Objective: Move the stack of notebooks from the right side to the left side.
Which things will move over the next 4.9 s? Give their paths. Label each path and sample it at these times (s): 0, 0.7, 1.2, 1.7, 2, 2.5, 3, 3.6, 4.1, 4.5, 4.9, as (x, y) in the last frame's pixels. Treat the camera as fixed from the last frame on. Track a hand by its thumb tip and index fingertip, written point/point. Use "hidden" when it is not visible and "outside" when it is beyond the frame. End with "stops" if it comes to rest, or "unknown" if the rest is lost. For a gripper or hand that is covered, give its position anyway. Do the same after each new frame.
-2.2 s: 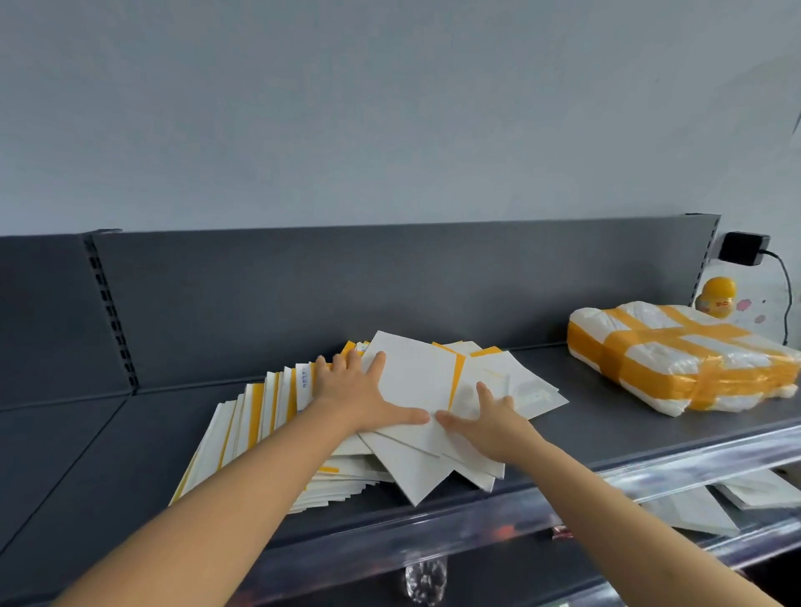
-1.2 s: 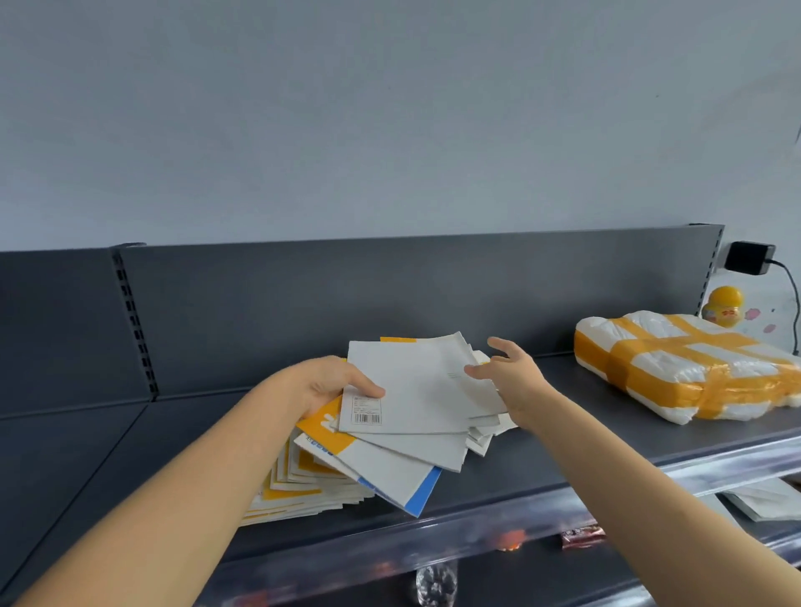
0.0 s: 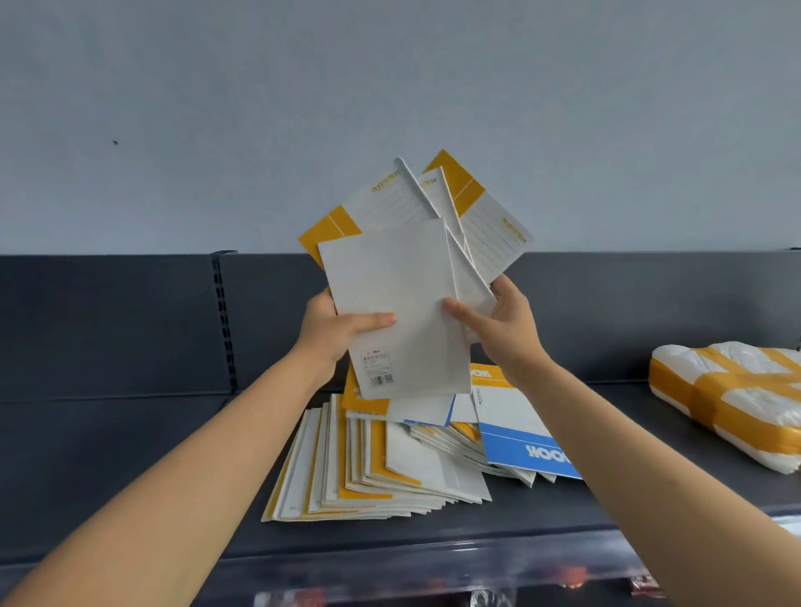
notebook stack with white barcode cover: (400, 294) (390, 355) (427, 368) (396, 371) (298, 416) (4, 456) outside outside outside outside outside
left hand: (393, 321)/(374, 290) (382, 333)/(360, 307) (386, 365)/(385, 318) (359, 362)/(362, 324) (256, 401)/(274, 373) outside outside outside outside outside outside
right hand: (444, 301)/(464, 273) (407, 358)/(433, 318) (450, 365)/(465, 321) (444, 353)/(444, 318) (351, 376)/(347, 357) (81, 407)/(98, 400) outside/(8, 399) outside outside outside outside

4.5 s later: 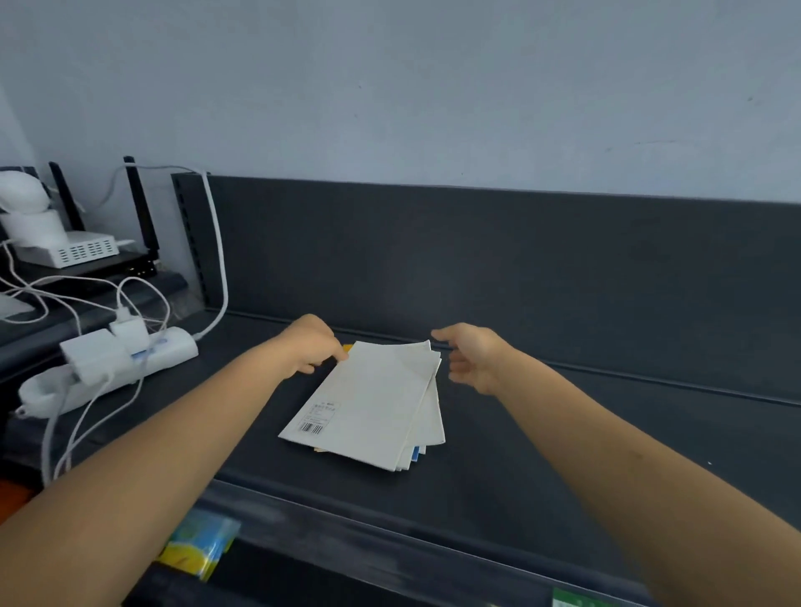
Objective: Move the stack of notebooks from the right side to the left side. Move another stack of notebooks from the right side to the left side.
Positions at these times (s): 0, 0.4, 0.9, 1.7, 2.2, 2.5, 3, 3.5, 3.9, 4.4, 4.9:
notebook stack with white barcode cover: (372, 403) (405, 406) stops
left hand: (350, 357)/(338, 347) (466, 319)/(419, 305) outside/(783, 348) outside outside outside outside outside outside outside outside
right hand: (430, 336)/(439, 343) (543, 344)/(575, 312) outside outside unknown

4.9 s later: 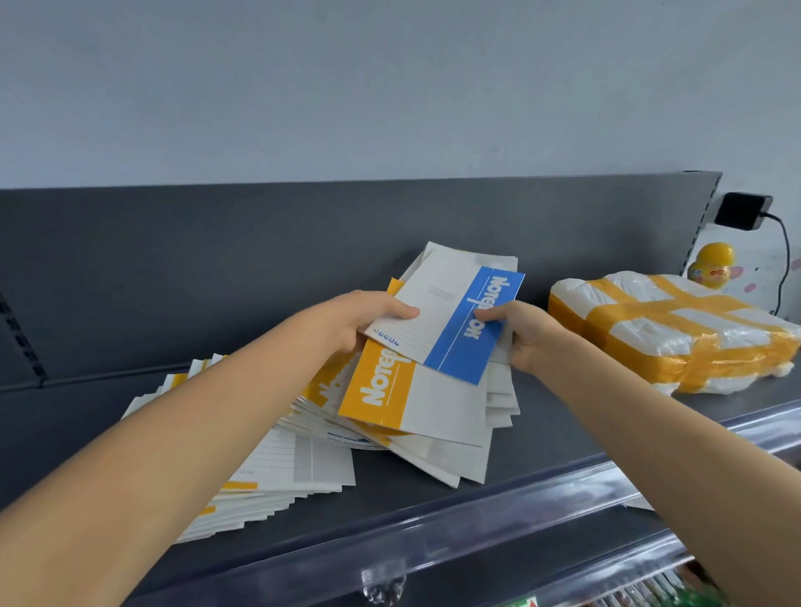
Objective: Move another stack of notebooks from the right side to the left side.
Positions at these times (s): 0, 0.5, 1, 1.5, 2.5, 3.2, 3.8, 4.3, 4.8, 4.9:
notebook stack with blue and white cover: (438, 344) (370, 363) (169, 411) outside outside outside outside outside stops
left hand: (420, 321)/(413, 323) (345, 342)/(339, 347) (77, 354)/(105, 386) outside outside outside outside outside outside outside
right hand: (467, 318)/(476, 311) (410, 326)/(411, 321) (217, 333)/(226, 341) outside outside outside outside outside outside outside

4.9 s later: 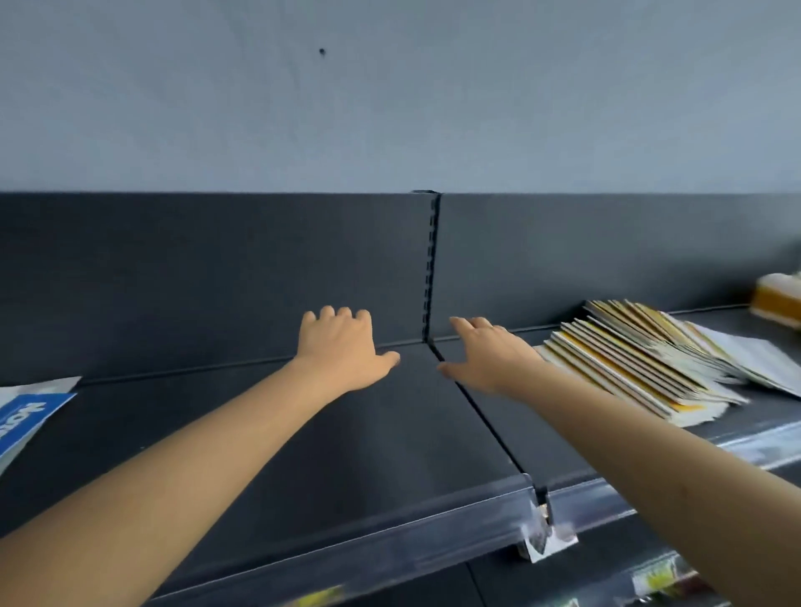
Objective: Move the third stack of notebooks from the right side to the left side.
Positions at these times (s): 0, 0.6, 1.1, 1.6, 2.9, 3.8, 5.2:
notebook stack with grey and white cover: (695, 340) (695, 340) (703, 349) (682, 340) (146, 375) (73, 443) hidden
left hand: (399, 352)/(359, 324) (661, 315)/(607, 301) (678, 316)/(629, 307) (709, 324)/(661, 319) (53, 365)/(57, 369) outside (674, 333)/(607, 315)
right hand: (436, 364)/(452, 323) (705, 321)/(717, 313) (754, 356)/(755, 351) (705, 344)/(702, 345) (169, 332)/(174, 335) (80, 398)/(113, 412) (681, 352)/(684, 337)

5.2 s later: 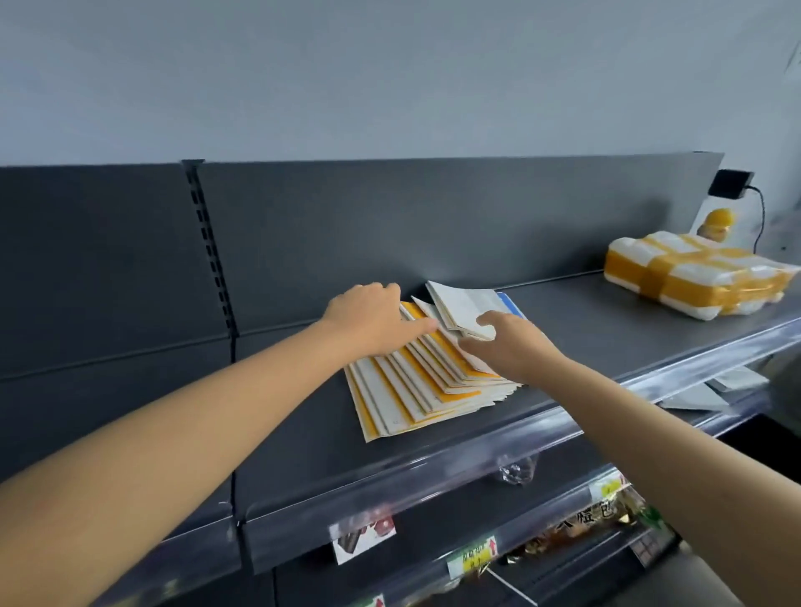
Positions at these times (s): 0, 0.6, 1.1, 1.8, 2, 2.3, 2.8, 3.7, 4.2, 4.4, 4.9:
notebook stack with grey and white cover: (469, 313) (493, 318) (494, 330) (442, 273) (350, 288) (177, 343) outside outside outside stops
left hand: (439, 316)/(393, 298) (460, 314)/(425, 311) (468, 302)/(403, 281) (404, 257)/(400, 256) (313, 266)/(317, 266) (143, 317)/(149, 320) outside outside outside outside (221, 383)/(180, 315)
right hand: (458, 335)/(477, 316) (496, 310)/(529, 321) (506, 335)/(517, 325) (447, 257)/(436, 262) (365, 271)/(357, 272) (203, 295)/(200, 306) outside outside outside outside (248, 360)/(282, 318)

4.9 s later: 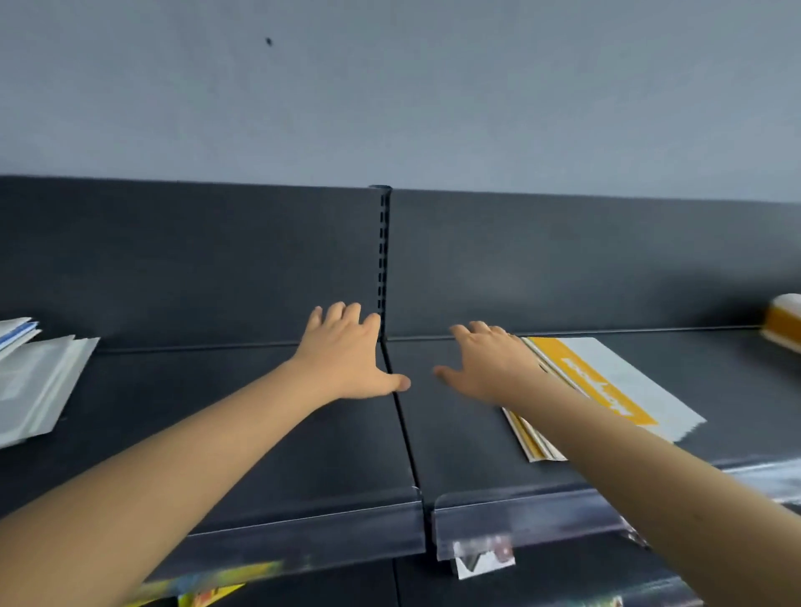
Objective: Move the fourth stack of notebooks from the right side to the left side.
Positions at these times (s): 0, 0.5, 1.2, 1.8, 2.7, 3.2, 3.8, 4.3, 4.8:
thick yellow and white notebook stack: (607, 386) (607, 386) (554, 379) (349, 353) outside outside outside hidden hidden
thin yellow and white notebook stack: (532, 438) (532, 438) (532, 438) (532, 438) (532, 438) (532, 438) (532, 438) (532, 438) (541, 404)
left hand: (415, 380)/(374, 316) (562, 356)/(521, 351) (595, 363)/(579, 358) (329, 334)/(333, 334) outside outside (312, 343)/(296, 296) (487, 371)/(460, 336) (524, 362)/(511, 360)
right hand: (430, 364)/(452, 331) (593, 360)/(623, 360) (594, 368)/(597, 361) (370, 334)/(366, 332) outside outside (340, 363)/(377, 327) (554, 377)/(590, 380) (577, 389)/(574, 385)

